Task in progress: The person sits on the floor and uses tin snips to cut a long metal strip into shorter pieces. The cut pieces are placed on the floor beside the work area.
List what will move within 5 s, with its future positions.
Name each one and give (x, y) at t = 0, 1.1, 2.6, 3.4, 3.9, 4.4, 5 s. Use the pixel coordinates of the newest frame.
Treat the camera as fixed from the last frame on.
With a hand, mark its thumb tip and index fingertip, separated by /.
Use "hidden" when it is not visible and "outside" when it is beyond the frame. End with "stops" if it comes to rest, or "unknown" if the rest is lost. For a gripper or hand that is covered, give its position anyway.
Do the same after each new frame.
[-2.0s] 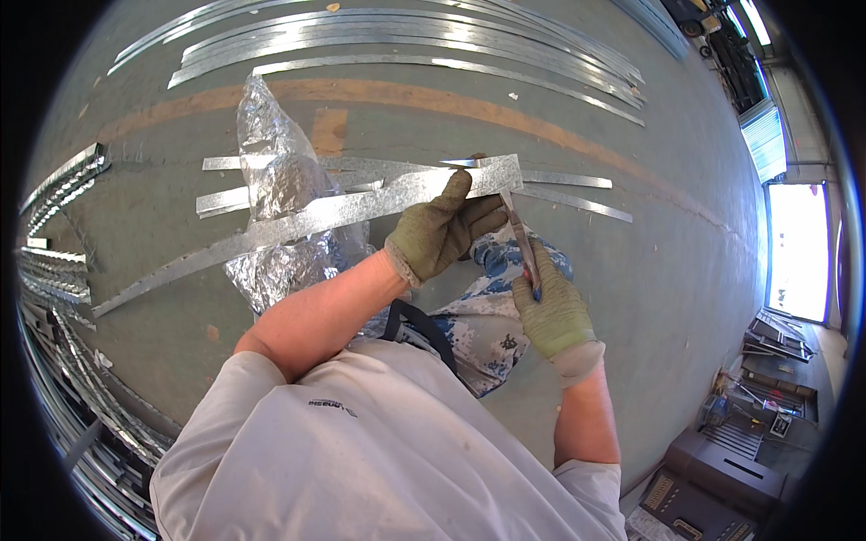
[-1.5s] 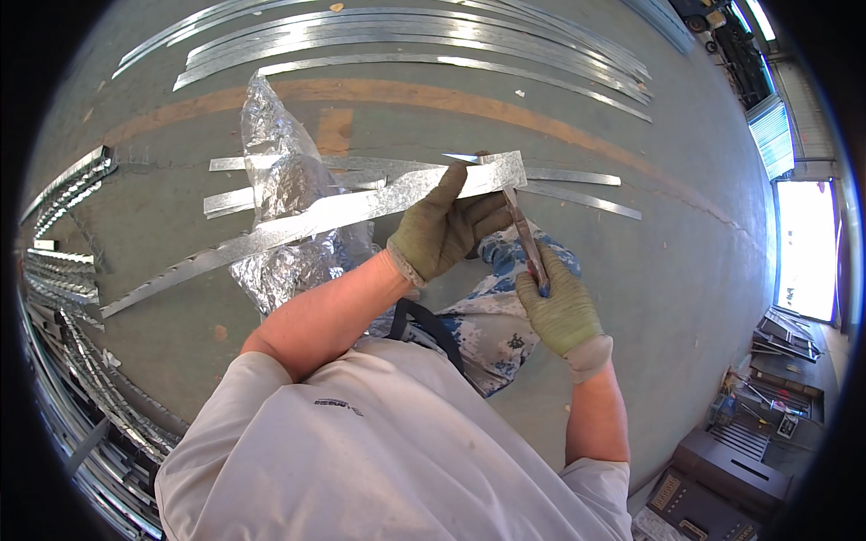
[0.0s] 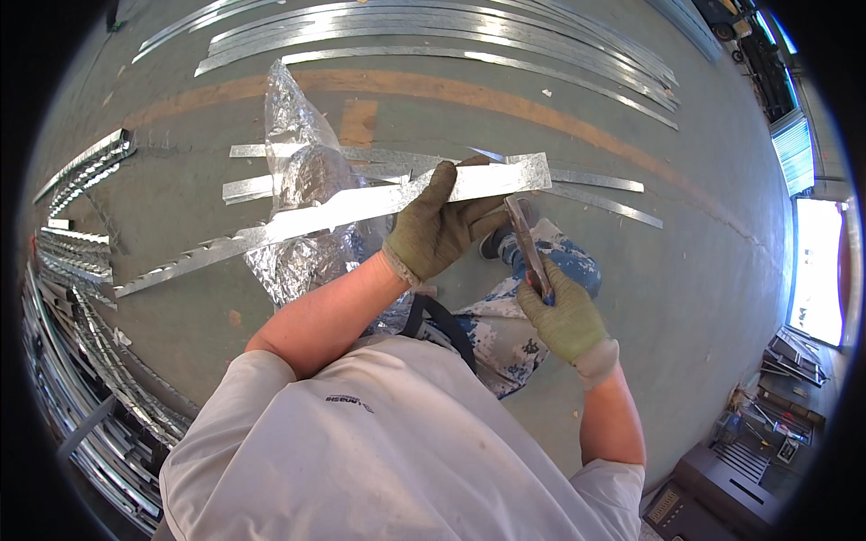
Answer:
long notched galvanized metal strip: (346, 207) (350, 207) (352, 207) (327, 218) (299, 222) stops
pliers-like snips with red and yellow handles: (529, 249) (525, 248) (512, 249) (505, 261) (450, 277) (443, 256) (449, 253)
left hand: (446, 162)/(485, 160) (445, 166)/(488, 166) (446, 166)/(486, 162) (436, 176)/(477, 174) (363, 179)/(394, 169) (365, 180)/(402, 166) (367, 186)/(406, 169)
right hand: (523, 289)/(530, 260) (512, 289)/(516, 267) (519, 280)/(475, 266) (520, 298)/(472, 269) (439, 315)/(437, 298) (428, 298)/(442, 289) (435, 289)/(458, 259)

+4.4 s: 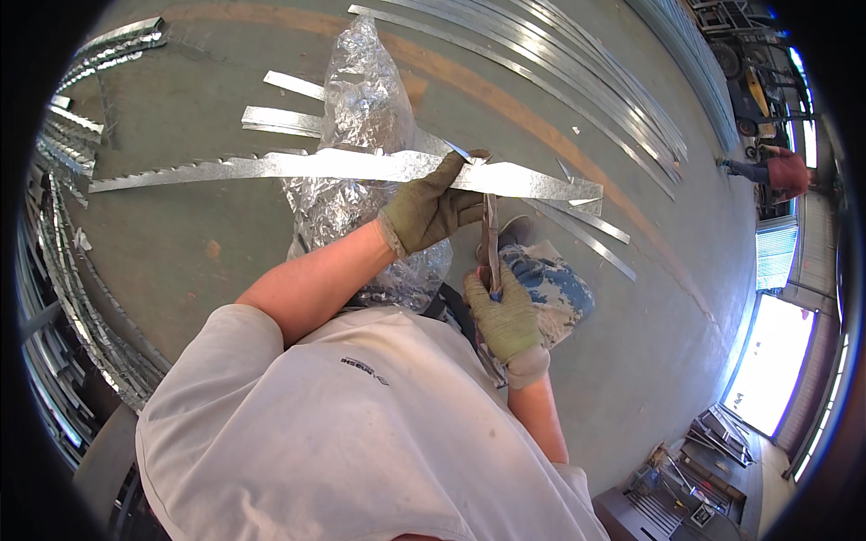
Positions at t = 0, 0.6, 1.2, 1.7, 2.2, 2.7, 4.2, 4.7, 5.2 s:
long notched galvanized metal strip: (357, 165) (362, 165) (370, 167) (388, 171) (378, 164) (357, 161) (364, 162) (403, 163) (416, 162)
pliers-like snips with red and yellow handles: (490, 246) (493, 245) (489, 248) (484, 252) (489, 247) (474, 246) (468, 240) (468, 240) (474, 236)
left hand: (452, 153)/(485, 154) (452, 159)/(487, 158) (451, 158)/(484, 160) (449, 165)/(480, 164) (429, 152)/(458, 152) (424, 145)/(451, 151) (416, 140)/(457, 151) stops
right hand: (468, 280)/(476, 275) (476, 273)/(496, 253) (474, 276)/(488, 255) (472, 284)/(454, 264) (484, 276)/(457, 253) (457, 276)/(460, 262) (445, 269)/(457, 248) (456, 273)/(442, 248) (476, 267)/(437, 241)

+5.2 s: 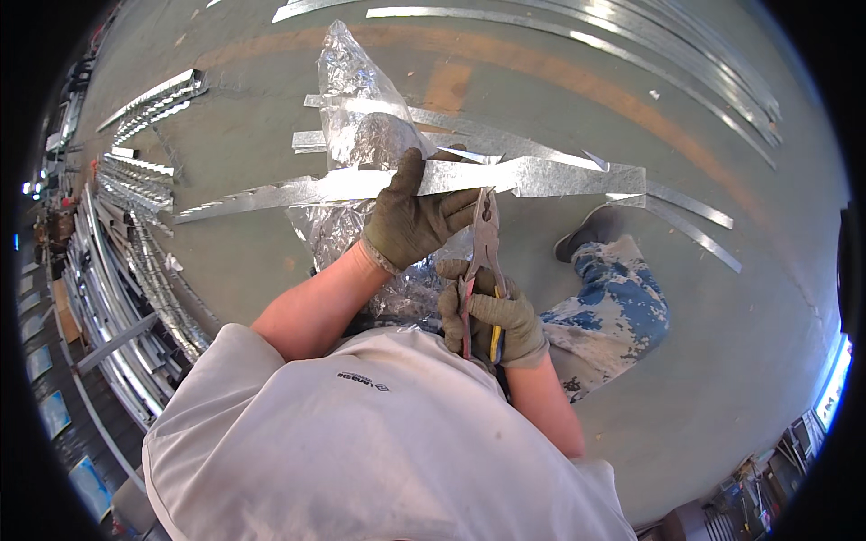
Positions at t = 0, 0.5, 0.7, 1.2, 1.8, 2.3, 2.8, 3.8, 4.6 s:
long notched galvanized metal strip: (409, 180) (390, 171) (412, 164) (422, 170) (414, 171) (417, 173) (428, 173) (422, 172) (396, 170)
pliers-like snips with red and yellow handles: (484, 260) (514, 278) (614, 296) (552, 285) (564, 255) (564, 252) (562, 256) (538, 266) (530, 245)
left hand: (408, 150)/(460, 151) (354, 181)/(391, 158) (408, 146)/(447, 131) (472, 150)/(509, 141) (487, 154)/(528, 138) (489, 158)/(530, 142) (480, 150)/(530, 145) (451, 150)/(496, 146) (448, 149)/(490, 142)
right hand: (477, 303)/(447, 267) (493, 338)/(472, 273) (590, 362)/(560, 277) (524, 312)/(529, 281) (533, 295)/(547, 279) (534, 289)/(554, 273) (525, 295)/(537, 273) (506, 303)/(507, 270) (501, 282)/(521, 263)

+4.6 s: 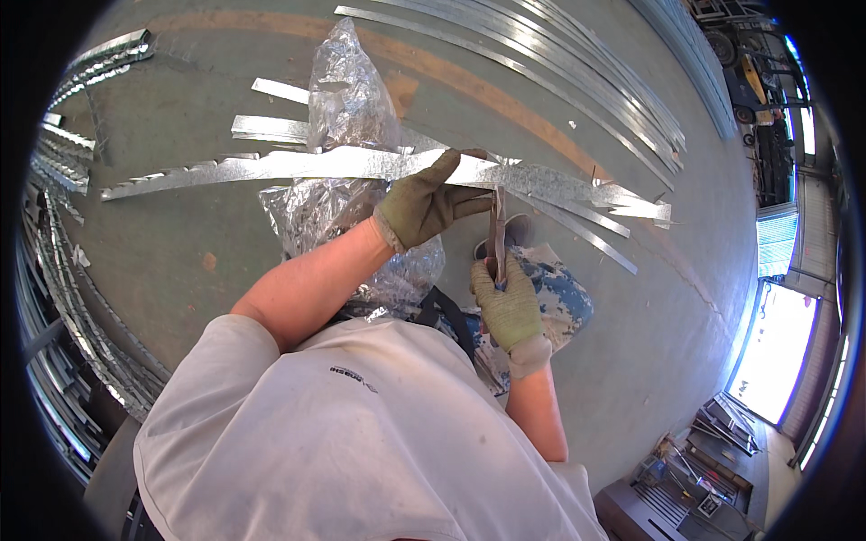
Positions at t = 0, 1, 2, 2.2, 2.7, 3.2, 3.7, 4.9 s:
long notched galvanized metal strip: (392, 165) (432, 170) (414, 154) (404, 154) stops
pliers-like snips with red and yellow handles: (497, 241) (486, 243) (549, 252) (509, 262) (494, 233) (490, 232) (482, 231) (480, 240)
left hand: (448, 153)/(481, 153) (433, 160)/(469, 158) (459, 142)/(487, 136) (464, 144)/(490, 139) (465, 148)/(493, 142) (464, 151)/(490, 144) (441, 144)/(471, 140) (402, 135)/(432, 130)
right hand: (475, 270)/(484, 256) (482, 280)/(451, 253) (541, 283)/(515, 248) (493, 284)/(485, 260) (471, 260)/(474, 258) (465, 254)/(470, 249) (459, 263)/(464, 243) (470, 261)/(453, 241)

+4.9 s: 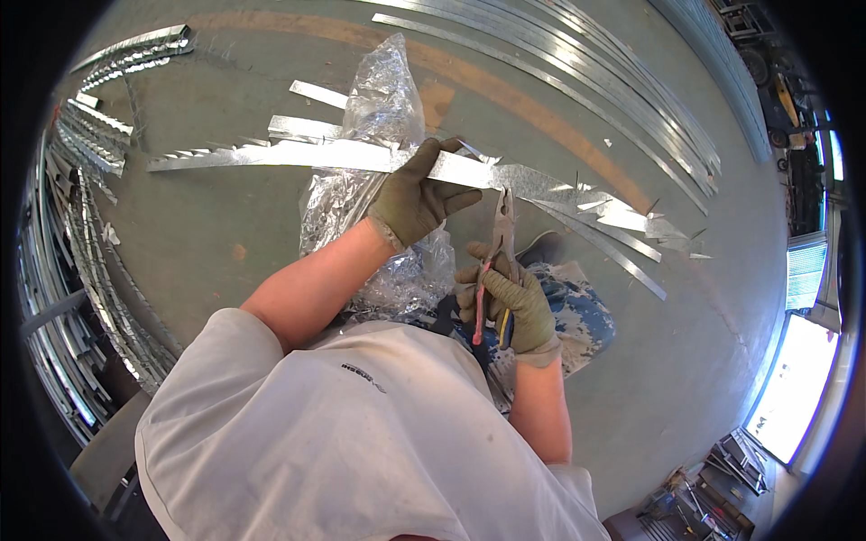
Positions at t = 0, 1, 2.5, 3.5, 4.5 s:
long notched galvanized metal strip: (426, 164) (409, 162) (450, 167) (455, 163) (433, 161)
pliers-like snips with red and yellow handles: (501, 253) (482, 239) (483, 244) (561, 264) (499, 239)
left hand: (429, 143)/(459, 140) (433, 145)/(468, 143) (428, 138)/(467, 145) (464, 147)/(491, 143) (467, 152)/(492, 146)
right hand: (488, 273)/(474, 252) (456, 262)/(466, 268) (484, 275)/(442, 247) (551, 289)/(529, 254) (476, 263)/(487, 257)

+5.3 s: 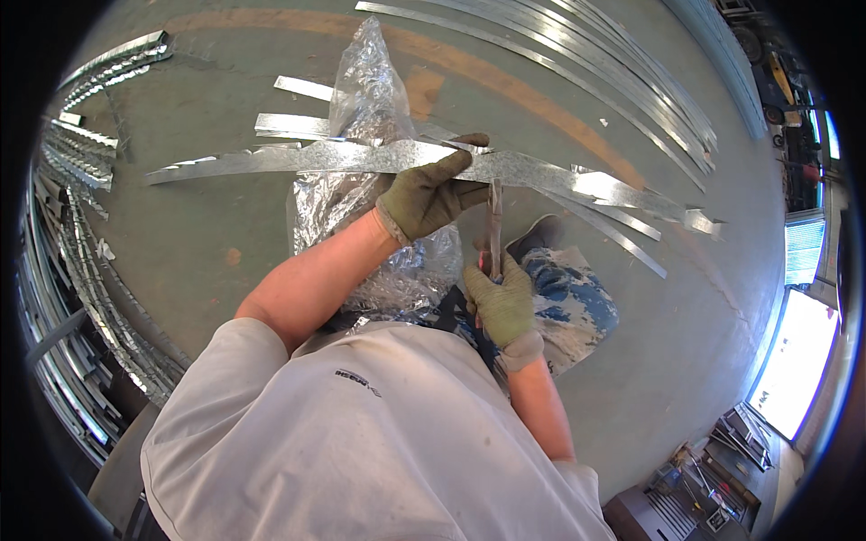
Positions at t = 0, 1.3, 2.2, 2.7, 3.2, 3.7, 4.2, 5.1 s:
long notched galvanized metal strip: (432, 160) (428, 155) (417, 152) (413, 153) (416, 155) (459, 158) (473, 160) (480, 168)
pliers-like snips with red and yellow handles: (494, 235) (498, 244) (487, 228) (486, 227) (481, 228) (484, 235) (493, 239) (590, 276)
left hand: (461, 153)/(485, 139) (430, 135)/(459, 130) (435, 136)/(466, 127) (436, 136)/(467, 128) (422, 124)/(466, 129) (423, 125)/(467, 128) (440, 130)/(481, 133) (490, 154)/(517, 142)
right hand: (466, 270)/(471, 251) (482, 269)/(467, 248) (463, 256)/(471, 259) (460, 252)/(472, 255) (451, 261)/(460, 246) (459, 274)/(450, 242) (491, 277)/(449, 238) (590, 313)/(555, 266)

